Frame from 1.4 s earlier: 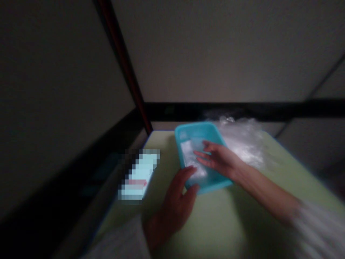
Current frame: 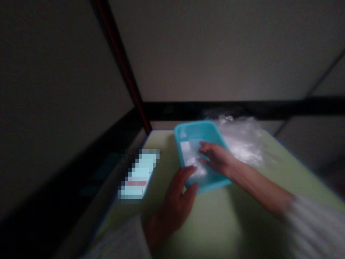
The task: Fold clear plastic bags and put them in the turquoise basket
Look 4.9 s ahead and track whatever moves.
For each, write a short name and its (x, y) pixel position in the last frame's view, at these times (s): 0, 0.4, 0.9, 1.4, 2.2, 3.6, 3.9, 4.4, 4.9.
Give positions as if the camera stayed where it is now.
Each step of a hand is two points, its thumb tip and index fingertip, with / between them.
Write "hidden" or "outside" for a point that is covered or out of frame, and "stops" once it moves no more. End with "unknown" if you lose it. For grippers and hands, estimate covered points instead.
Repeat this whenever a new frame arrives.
turquoise plastic basket: (203, 155) (204, 155) (204, 155) (204, 155) (204, 155) (185, 141) (178, 139) (175, 139) (173, 138)
folded clear plastic bag: (195, 158) (195, 158) (195, 158) (194, 157) (195, 157) (175, 143) stops
left hand: (192, 185)/(197, 175) (192, 186)/(198, 177) (191, 184)/(198, 175) (193, 184)/(198, 176) (193, 189)/(200, 183) (179, 168)/(180, 166) (173, 159)/(174, 158) (173, 153)/(173, 152) (175, 161)/(176, 148)
right hand: (200, 150)/(199, 143) (204, 150)/(203, 142) (204, 160)/(199, 151) (202, 164)/(193, 150) (203, 166)/(192, 149) (235, 146)/(227, 144) (241, 156)/(234, 155) (237, 160)/(232, 153) (236, 165)/(228, 152)

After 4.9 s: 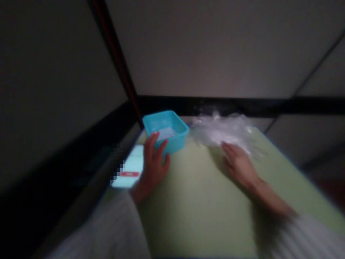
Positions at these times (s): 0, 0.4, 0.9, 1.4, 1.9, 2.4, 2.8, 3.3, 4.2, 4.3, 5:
clear plastic bag: (224, 142) (207, 165) (211, 168) (219, 200) (215, 200) (214, 199) (213, 206) (211, 204) (210, 204) (210, 203) (209, 199)
left hand: (167, 154)/(168, 141) (192, 180)/(198, 168) (190, 169)/(190, 175) (190, 167)/(189, 178) (177, 167)/(179, 163) (192, 178)/(197, 175) (199, 192)/(203, 189) (177, 170)/(181, 168) (196, 188)/(196, 169) (196, 188)/(196, 169) (183, 172)/(186, 161)
right hand: (225, 159)/(219, 146) (210, 196)/(198, 184) (228, 162)/(227, 152) (227, 160)/(227, 149) (237, 158)/(233, 147) (205, 187)/(197, 170) (202, 190)/(193, 177) (207, 181)/(200, 169) (204, 188)/(199, 168) (207, 183)/(204, 164) (219, 173)/(219, 157)

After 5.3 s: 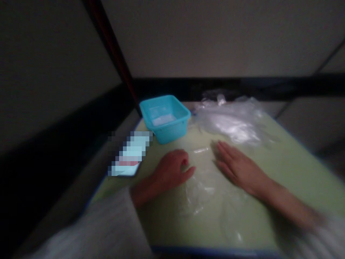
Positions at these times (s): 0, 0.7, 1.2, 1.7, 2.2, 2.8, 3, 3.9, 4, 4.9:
left hand: (191, 167)/(185, 168) (178, 164)/(182, 164) (186, 164)/(192, 152) (196, 188)/(192, 163) (194, 190)/(188, 166) (191, 190)/(191, 163) (193, 189)/(193, 163) (198, 194)/(192, 163) (197, 193)/(192, 162) outside/(235, 237)
right hand: (218, 164)/(216, 146) (212, 166)/(212, 149) (215, 167)/(205, 151) (203, 185)/(192, 162) (192, 192)/(184, 168) (189, 191)/(182, 166) (190, 189)/(183, 165) (222, 171)/(218, 150) (228, 169)/(223, 149) (214, 191)/(205, 165)

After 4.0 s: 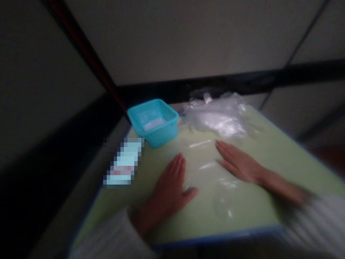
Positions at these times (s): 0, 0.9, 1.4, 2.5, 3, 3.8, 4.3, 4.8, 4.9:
clear plastic bag: (204, 176) (203, 178) (203, 179) (206, 176) (206, 177) (203, 181) (202, 182) (198, 184) (198, 184)
left hand: (194, 190)/(186, 161) (217, 258)/(230, 223) outside/(231, 228) (195, 192)/(204, 178) (187, 174)/(194, 160) (183, 170)/(186, 157) (182, 168)/(184, 156) (183, 170)/(183, 156) (184, 170)/(183, 155)
right hand: (219, 163)/(214, 145) (209, 185)/(198, 162) (215, 175)/(209, 152) (226, 161)/(214, 154) (229, 173)/(218, 173) (229, 184)/(217, 184) (226, 197)/(211, 193) (225, 212)/(204, 205) (225, 215)/(202, 207)

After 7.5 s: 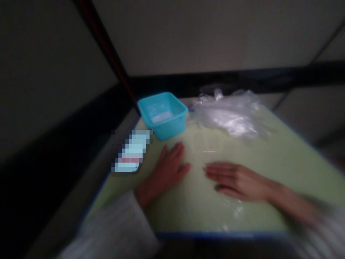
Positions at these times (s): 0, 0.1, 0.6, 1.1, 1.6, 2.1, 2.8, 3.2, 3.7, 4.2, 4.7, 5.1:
left hand: (188, 166)/(187, 149) (188, 165)/(187, 148) (197, 168)/(204, 154) (215, 231)/(231, 204) (216, 241)/(232, 209) unknown
right hand: (219, 194)/(204, 179) (219, 192)/(204, 177) (226, 166)/(215, 157) (233, 157)/(223, 151) (234, 154)/(225, 147) (227, 156)/(225, 144) (227, 172)/(224, 143) (223, 171)/(209, 154) (218, 172)/(205, 156) stops

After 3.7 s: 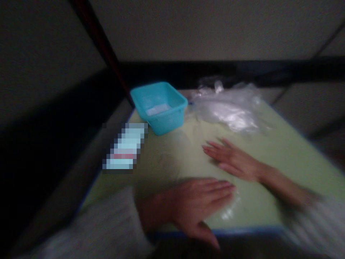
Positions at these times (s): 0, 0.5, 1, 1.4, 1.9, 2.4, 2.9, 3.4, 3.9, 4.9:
left hand: (229, 256)/(234, 199) outside/(236, 202) (220, 243)/(239, 207) (218, 241)/(242, 212) (222, 245)/(245, 226) (190, 145)/(195, 130) (190, 141)/(195, 126) (189, 140)/(194, 127) (190, 138)/(196, 128) (195, 138)/(199, 129)
right hand: (217, 168)/(204, 152) (217, 166)/(204, 152) (217, 165)/(204, 151) (217, 165)/(204, 151) (217, 167)/(204, 151) (219, 201)/(198, 174) (223, 247)/(189, 200) outside/(190, 204) (228, 258)/(190, 207) (228, 258)/(190, 207)

